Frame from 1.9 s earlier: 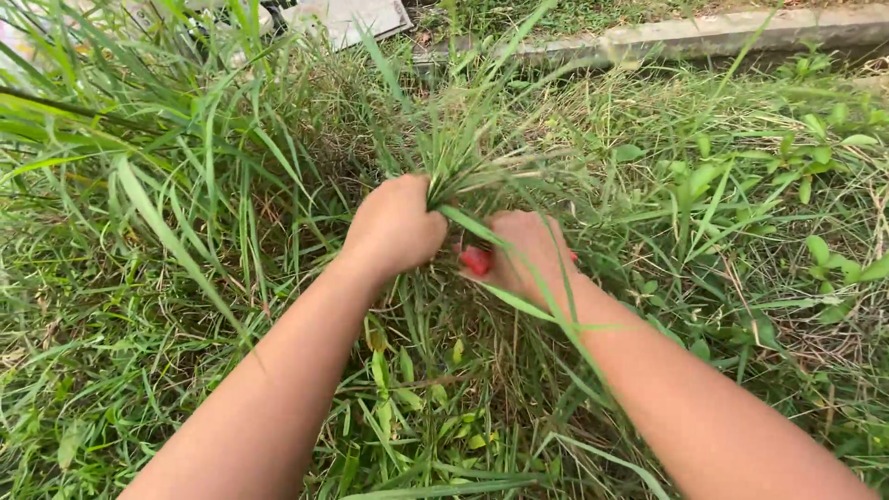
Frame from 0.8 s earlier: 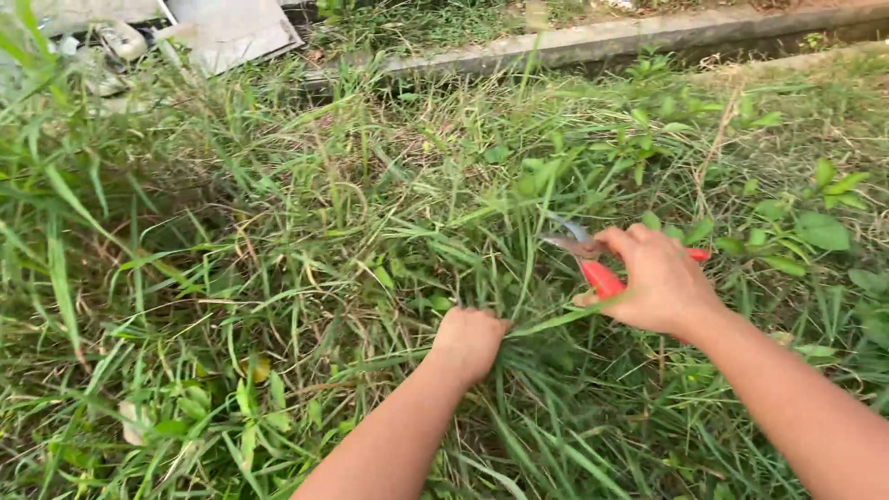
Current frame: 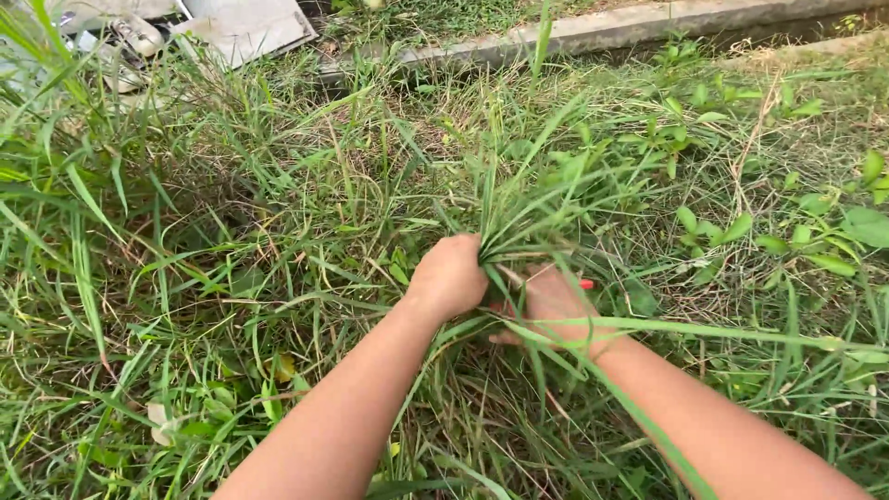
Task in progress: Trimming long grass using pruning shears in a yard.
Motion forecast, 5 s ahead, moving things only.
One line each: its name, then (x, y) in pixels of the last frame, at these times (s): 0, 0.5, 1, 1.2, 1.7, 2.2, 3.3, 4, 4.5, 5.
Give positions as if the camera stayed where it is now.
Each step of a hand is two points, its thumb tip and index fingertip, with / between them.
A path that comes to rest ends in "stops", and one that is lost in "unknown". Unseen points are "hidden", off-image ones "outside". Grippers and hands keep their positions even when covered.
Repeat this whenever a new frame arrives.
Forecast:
red-handled pruning shears: (535, 294) (520, 309) (500, 281) (505, 289) (523, 328) (504, 319) (586, 310) (516, 313) (519, 332) (493, 329)
bunch of long grass: (500, 233) (456, 219) (448, 221) (440, 221) (456, 215) (456, 193) (486, 246) (468, 245) (467, 235) (473, 235)
left hand: (473, 269)/(477, 256) (440, 254)/(443, 239) (451, 256)/(455, 247) (453, 250)/(453, 242) (452, 248)/(453, 241) (465, 217)/(471, 206) (465, 282)/(456, 279) (464, 271)/(461, 268) (469, 258)/(468, 257) (473, 263)/(471, 257)
right hand: (496, 343)/(497, 287) (514, 350)/(505, 287) (490, 297)/(495, 260) (497, 298)/(516, 285) (516, 374)/(537, 334) (485, 361)/(507, 319) (573, 350)/(575, 279) (505, 335)/(507, 289) (508, 374)/(507, 297) (465, 364)/(469, 309)

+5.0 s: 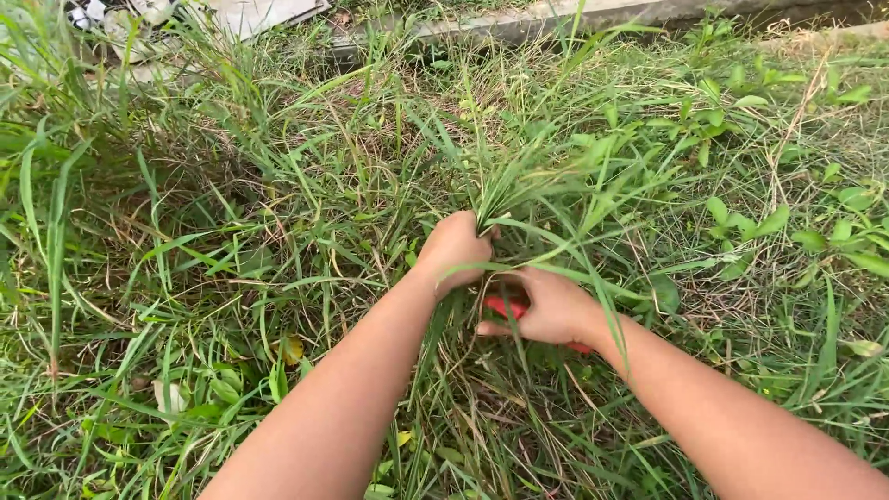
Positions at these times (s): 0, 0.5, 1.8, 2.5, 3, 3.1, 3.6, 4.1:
red-handled pruning shears: (508, 304) (574, 286) (644, 265) outside outside outside outside (653, 306)
bunch of long grass: (495, 206) (479, 200) (641, 217) outside outside outside hidden hidden
left hand: (489, 239)/(487, 234) (475, 231)/(482, 233) (549, 234)/(553, 199) (778, 231)/(798, 196) outside (883, 446)/outside (625, 278)/(628, 239) (500, 235)/(492, 231)
right hand: (481, 337)/(484, 285) (558, 321)/(575, 276) (624, 297)/(647, 232) outside outside outside (863, 351)/outside (642, 336)/(656, 279)

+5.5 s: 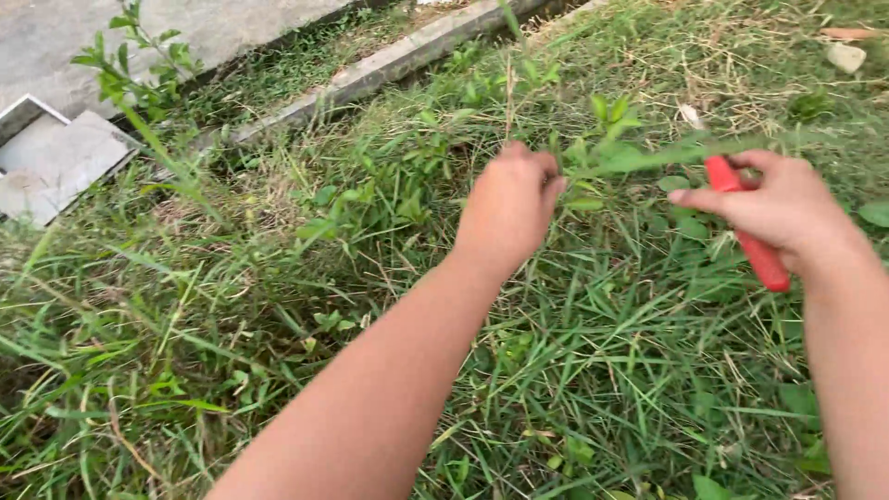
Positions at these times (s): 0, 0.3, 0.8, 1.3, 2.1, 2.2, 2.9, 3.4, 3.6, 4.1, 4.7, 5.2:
red-handled pruning shears: (732, 192) (776, 185) (502, 181) (394, 261) (369, 267) (359, 268) (360, 254) (355, 271) (319, 275) (311, 285) (455, 249) (625, 214)
tall grass stalk: hidden hidden (145, 143) (145, 143) (160, 126) (154, 131) (180, 209) hidden hidden hidden hidden hidden
left hand: (561, 183)/(550, 179) (538, 286)/(539, 276) (271, 265)/(268, 255) (311, 267)/(307, 276) (316, 245)/(327, 230) (314, 242)/(329, 232) (291, 238)/(300, 228) (267, 269)/(272, 262) (268, 260)/(270, 248) (273, 269)/(273, 251) (260, 211)/(265, 214) (531, 227)/(533, 222)
right hand: (678, 204)/(724, 173) (720, 198)/(778, 162) (491, 221)/(497, 161) (395, 299)/(391, 250) (364, 304)/(370, 255) (354, 304)/(360, 254) (351, 292)/(355, 240) (359, 301)/(348, 250) (320, 307)/(314, 256) (306, 303)/(312, 272) (444, 294)/(445, 237) (585, 239)/(623, 194)

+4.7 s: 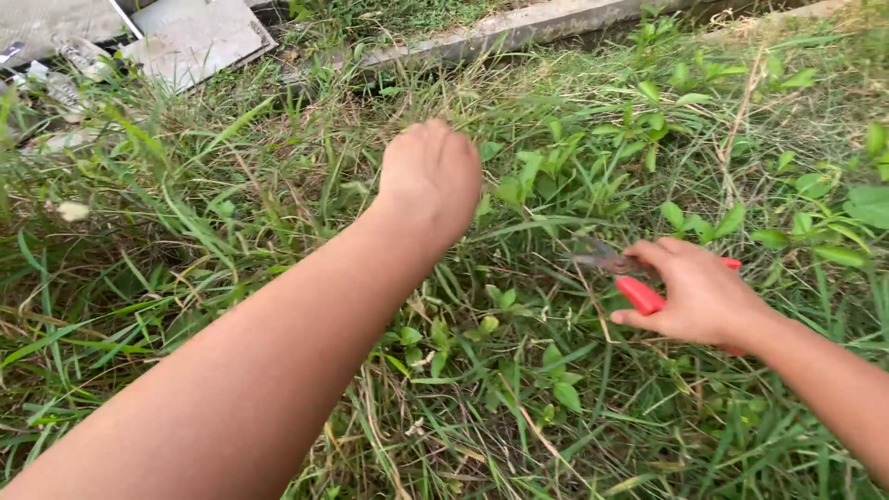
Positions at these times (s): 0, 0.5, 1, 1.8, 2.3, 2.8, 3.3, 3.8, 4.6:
red-handled pruning shears: (639, 278) (869, 300) outside (641, 238) (560, 262) (591, 211) (560, 192) (546, 157) (514, 203)
few long grass blades: hidden hidden hidden (529, 221) (619, 181) (628, 184) (597, 158) (583, 189) (559, 137)
left hand: (450, 174)/(447, 177) (772, 287)/(763, 279) (767, 400)/(784, 360) (481, 226)/(480, 220) (548, 192)/(552, 183) (568, 205)/(575, 191) (529, 173)/(529, 169) (507, 201)/(516, 192) (493, 151)/(485, 197)
right hand: (613, 325)/(624, 259) (801, 313)/(865, 273) outside (611, 271)/(643, 223) (535, 296)/(553, 241) (555, 229)/(588, 180) (546, 211)/(561, 161) (512, 208)/(535, 171) (514, 214)/(521, 182)

